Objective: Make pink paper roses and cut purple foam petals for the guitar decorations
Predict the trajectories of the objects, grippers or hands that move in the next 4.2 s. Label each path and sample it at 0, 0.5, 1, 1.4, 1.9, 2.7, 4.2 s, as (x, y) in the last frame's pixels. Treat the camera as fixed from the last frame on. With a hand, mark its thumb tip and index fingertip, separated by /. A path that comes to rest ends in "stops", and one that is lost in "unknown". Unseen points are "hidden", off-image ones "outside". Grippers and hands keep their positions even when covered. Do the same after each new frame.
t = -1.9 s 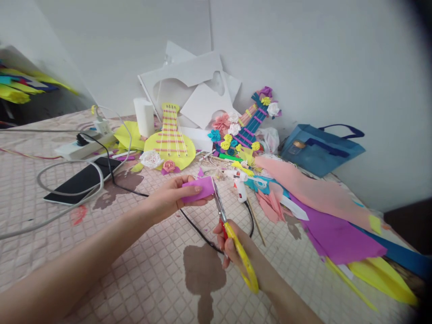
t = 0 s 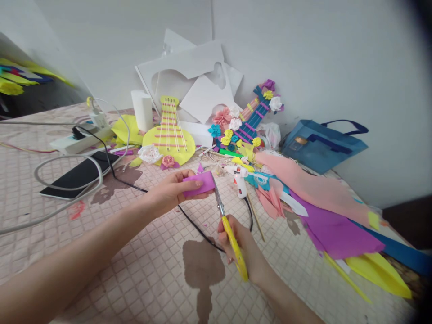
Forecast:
scissors with yellow and red handles: (227, 223) (229, 224) (228, 223) (228, 224) (228, 224) (229, 224) (243, 208)
folded purple paper strip: (200, 184) (200, 185) (202, 189) (202, 190) (202, 191) (202, 190) (214, 203)
left hand: (205, 183)/(194, 183) (206, 185)/(193, 186) (208, 190)/(194, 188) (208, 191)/(195, 188) (208, 191)/(195, 189) (207, 190)/(199, 189) (218, 215)/(218, 213)
right hand: (211, 229)/(223, 236) (222, 228)/(218, 235) (221, 228)/(219, 235) (220, 227)/(220, 235) (223, 229)/(220, 236) (215, 229)/(223, 237) (228, 212)/(228, 216)

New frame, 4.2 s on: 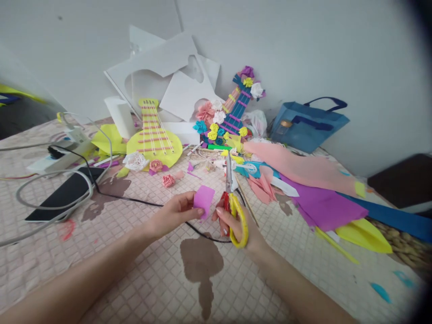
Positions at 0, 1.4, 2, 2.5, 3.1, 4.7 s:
scissors with yellow and red handles: (232, 201) (240, 196) (230, 202) (227, 203) (227, 202) (226, 192)
folded purple paper strip: (203, 201) (215, 215) (214, 217) (210, 218) (208, 224) (200, 212)
left hand: (208, 212)/(208, 209) (203, 220)/(212, 216) (211, 223)/(207, 221) (210, 224)/(208, 206) (211, 215)/(208, 212) (206, 212)/(200, 213)
right hand: (217, 208)/(219, 211) (222, 209)/(228, 205) (214, 220)/(221, 211) (211, 220)/(218, 213) (213, 219)/(219, 212) (210, 205)/(216, 202)

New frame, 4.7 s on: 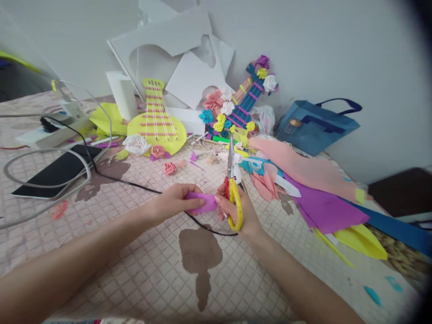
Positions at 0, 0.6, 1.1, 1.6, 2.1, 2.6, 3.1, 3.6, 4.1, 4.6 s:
scissors with yellow and red handles: (232, 184) (218, 199) (214, 201) (211, 203) stops
folded purple paper strip: (203, 202) (188, 165) (183, 162) stops
left hand: (209, 203)/(203, 203) (188, 164)/(191, 164) (183, 160)/(185, 161) (187, 162)/(191, 161) stops
right hand: (214, 196)/(220, 194) (208, 208)/(212, 208) (203, 214)/(208, 210) (199, 213)/(206, 214) (197, 214)/(206, 215) (197, 214)/(204, 215) (196, 215)/(205, 216) (198, 216)/(205, 216) (199, 214)/(204, 215) (196, 216)/(208, 216)

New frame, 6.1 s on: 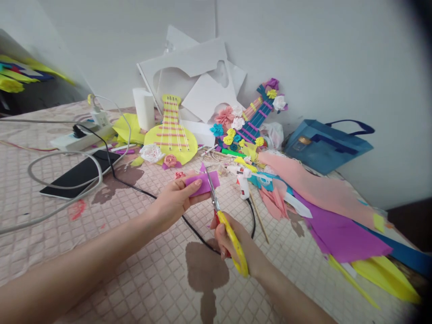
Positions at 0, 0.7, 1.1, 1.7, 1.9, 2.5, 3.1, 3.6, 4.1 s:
scissors with yellow and red handles: (221, 218) (220, 217) (222, 215) (238, 203) (241, 201) (230, 211) (222, 217) stops
folded purple paper strip: (202, 183) (201, 185) (198, 188) (211, 211) (215, 210) (206, 177) (202, 175) stops
small purple paper piece: hidden hidden (213, 184) (208, 197) stops
left hand: (205, 180)/(211, 179) (205, 180)/(210, 180) (199, 179)/(205, 178) (216, 201)/(221, 204) (216, 202)/(217, 204) (201, 178)/(197, 180) (198, 174)/(195, 178) stops
right hand: (215, 222)/(213, 232) (215, 222)/(213, 234) (218, 215)/(213, 231) (218, 213)/(225, 209) (220, 211)/(228, 208) (226, 213)/(219, 224) (209, 226)/(216, 228) stops

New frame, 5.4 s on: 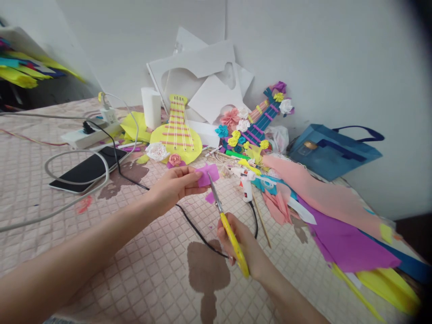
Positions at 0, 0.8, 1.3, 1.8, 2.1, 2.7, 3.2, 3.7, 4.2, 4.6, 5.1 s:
scissors with yellow and red handles: (224, 219) (226, 220) (226, 220) (224, 217) (231, 211) (243, 206) (240, 206) (243, 204) stops
folded purple paper strip: (207, 176) (210, 181) (210, 184) (207, 187) (210, 196) (226, 220) (221, 218) (225, 218) (226, 219) (227, 218) (229, 222)
small purple paper piece: hidden hidden (219, 182) hidden hidden hidden hidden hidden hidden hidden (204, 199)
left hand: (204, 173)/(201, 177) (208, 179)/(202, 183) (210, 180)/(202, 185) (208, 182)/(202, 184) (213, 192)/(208, 195) (216, 221)/(228, 224) (223, 214)/(219, 208) (215, 215)/(225, 210) (218, 219)/(226, 218) (219, 219)/(225, 204) (224, 226)/(227, 227)
right hand: (210, 227)/(221, 234) (219, 226)/(216, 233) (220, 224)/(216, 232) (219, 221)/(218, 233) (224, 214)/(224, 225) (226, 223)/(231, 218) (226, 222)/(230, 218) (229, 225)/(233, 217) (234, 215)/(235, 214) (231, 223)/(234, 215) (230, 224)/(234, 215)

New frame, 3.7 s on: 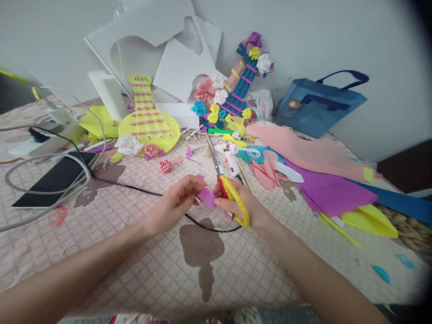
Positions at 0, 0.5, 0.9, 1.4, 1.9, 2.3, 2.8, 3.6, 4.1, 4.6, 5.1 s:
left hand: (197, 197)/(206, 190) (201, 200)/(208, 197) (202, 200)/(205, 184) (206, 205)/(210, 205) (209, 207)/(205, 204) (209, 209)/(203, 200) (209, 211)/(204, 196) (211, 208)/(207, 208) (204, 191)/(208, 205) (209, 202)/(206, 206) (209, 202)/(205, 206)
right hand: (212, 203)/(217, 195) (214, 193)/(218, 191) (213, 201)/(217, 193) (213, 202)/(217, 192) (211, 206)/(215, 194) (210, 209)/(214, 197) (204, 209)/(213, 196) (207, 203)/(218, 194) stops

